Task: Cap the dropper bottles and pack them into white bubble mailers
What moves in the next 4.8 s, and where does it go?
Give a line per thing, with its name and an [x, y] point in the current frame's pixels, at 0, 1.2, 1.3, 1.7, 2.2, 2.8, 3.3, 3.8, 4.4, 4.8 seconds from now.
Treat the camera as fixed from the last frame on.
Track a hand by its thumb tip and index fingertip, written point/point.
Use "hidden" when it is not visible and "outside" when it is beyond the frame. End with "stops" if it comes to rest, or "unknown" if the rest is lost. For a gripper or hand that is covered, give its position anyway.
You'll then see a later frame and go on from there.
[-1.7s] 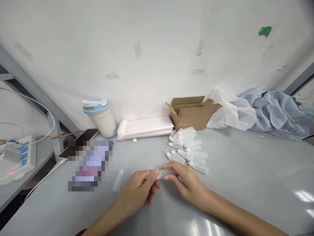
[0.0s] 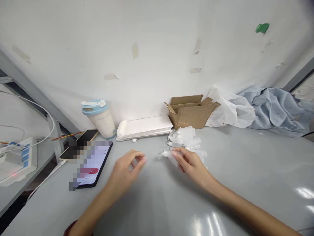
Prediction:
translucent dropper bottle: [118, 181] [118, 181] [118, 181] [124, 176] [150, 172] [162, 169] [165, 167] [166, 166] [166, 170] [167, 171]
small white needle-tip cap: [134, 140] hidden hidden hidden [129, 151] [157, 158] [159, 161] [156, 163] [158, 169] [159, 169]
left hand: [144, 159]/[144, 159] [132, 144]/[136, 143] [130, 144]/[135, 144] [127, 146]/[131, 145] [131, 149]/[132, 152] [157, 155]/[161, 157] [159, 161]/[159, 165] [159, 162]/[161, 166] [162, 168]/[164, 172] [162, 169]/[163, 174]
right hand: [172, 153]/[172, 159] [128, 197]/[128, 182] [117, 196]/[120, 178] [120, 192]/[123, 186] [154, 184]/[149, 180] [166, 180]/[162, 182] [165, 169]/[170, 171] [166, 161]/[170, 164] [164, 162]/[170, 167] [164, 166]/[169, 178]

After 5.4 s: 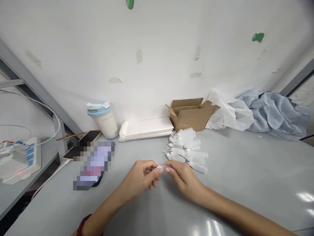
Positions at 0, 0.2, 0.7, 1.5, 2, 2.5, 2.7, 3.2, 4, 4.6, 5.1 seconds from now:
translucent dropper bottle: [166, 169] [165, 170] [165, 169] [166, 162] [169, 155] [168, 159] [167, 161] [167, 162] [166, 165] [166, 167] [141, 148]
small white needle-tip cap: [160, 167] [159, 169] [159, 169] [161, 162] [164, 155] [164, 159] [163, 161] [163, 162] [161, 164] [161, 166] [136, 147]
left hand: [163, 169]/[160, 180] [163, 171]/[162, 178] [162, 166]/[156, 181] [161, 165]/[161, 172] [154, 161]/[152, 172] [156, 159]/[159, 169] [156, 159]/[158, 170] [154, 161]/[155, 173] [156, 163]/[157, 174] [156, 164]/[153, 176] [133, 144]/[131, 154]
right hand: [166, 166]/[165, 174] [166, 162]/[172, 178] [165, 170]/[165, 176] [169, 163]/[164, 166] [172, 155]/[171, 160] [171, 157]/[169, 165] [171, 158]/[168, 166] [170, 160]/[167, 167] [168, 165]/[165, 171] [167, 168]/[164, 173] [171, 162]/[169, 162]

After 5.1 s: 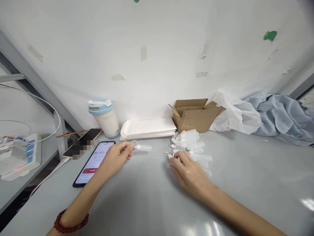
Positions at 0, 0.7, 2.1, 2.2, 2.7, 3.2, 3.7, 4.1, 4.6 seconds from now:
translucent dropper bottle: [178, 161] [178, 162] [171, 168] [171, 168] [172, 172] [170, 175] [170, 172] [170, 176] [140, 153]
translucent dropper bottle: [143, 148] [135, 150] stops
small white needle-tip cap: [138, 147] [130, 150] stops
left hand: [135, 144]/[132, 154] [139, 154]/[137, 165] [159, 165]/[162, 174] [159, 166]/[162, 175] [159, 170]/[162, 181] [159, 174]/[162, 187] [159, 173]/[160, 180] [158, 179]/[157, 188] [131, 156]/[127, 165]
right hand: [173, 164]/[171, 164] [175, 164]/[173, 162] [175, 158]/[173, 168] [174, 159]/[172, 169] [172, 165]/[171, 172] [172, 167]/[171, 174] [172, 164]/[172, 173] [171, 168]/[170, 177] [182, 150]/[180, 150]

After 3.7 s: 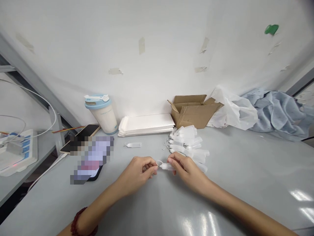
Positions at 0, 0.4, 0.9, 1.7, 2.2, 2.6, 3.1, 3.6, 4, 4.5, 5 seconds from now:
translucent dropper bottle: [168, 167] [168, 169] [139, 148] [136, 147] stops
translucent dropper bottle: [179, 148] [179, 148] [179, 148] [176, 145] [169, 155] [170, 154] [171, 155] [171, 156] [170, 157] [169, 159] [169, 161]
left hand: [157, 168]/[158, 174] [157, 173]/[156, 182] [129, 151]/[125, 160] [143, 153]/[142, 158] [157, 164]/[156, 168] [158, 165]/[157, 170] [159, 159]/[156, 169] [159, 159]/[155, 170] [159, 160]/[156, 169] [158, 160]/[156, 168] [159, 163]/[158, 170]
right hand: [170, 159]/[170, 167] [169, 163]/[168, 172] [180, 146]/[178, 145] [180, 145]/[178, 144] [175, 150]/[173, 155] [177, 149]/[175, 155] [178, 149]/[175, 155] [178, 149]/[175, 156] [178, 149]/[176, 156] [175, 153]/[174, 159] [175, 155]/[176, 167]

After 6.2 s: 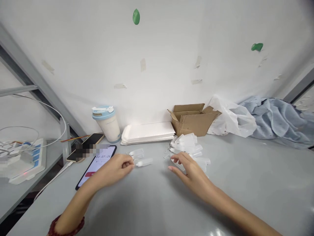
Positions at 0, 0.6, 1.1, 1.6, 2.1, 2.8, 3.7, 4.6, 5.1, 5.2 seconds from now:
translucent dropper bottle: [144, 163] [140, 161] [138, 156] stops
translucent dropper bottle: hidden [177, 162] [171, 164] [170, 165] [167, 169] [166, 171] [165, 175] stops
left hand: [136, 168]/[132, 177] [139, 164]/[139, 162] [135, 152]/[134, 153] [153, 165]/[153, 175] [154, 166]/[155, 176] [154, 166]/[153, 177] [155, 168]/[154, 179] [154, 164]/[153, 176] stops
right hand: [171, 166]/[170, 161] [178, 164]/[176, 166] [173, 165]/[170, 162] [172, 168]/[167, 163] [170, 173]/[165, 168] [170, 174]/[164, 169] [170, 178]/[162, 174] [170, 177]/[163, 171] stops

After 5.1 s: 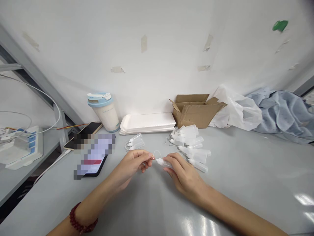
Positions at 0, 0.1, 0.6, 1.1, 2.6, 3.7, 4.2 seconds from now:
left hand: [154, 153]/[152, 164] [154, 153]/[152, 164] [155, 155]/[154, 166] [155, 158]/[155, 167] [155, 163]/[155, 173] [149, 158]/[150, 165] [154, 162]/[157, 164]

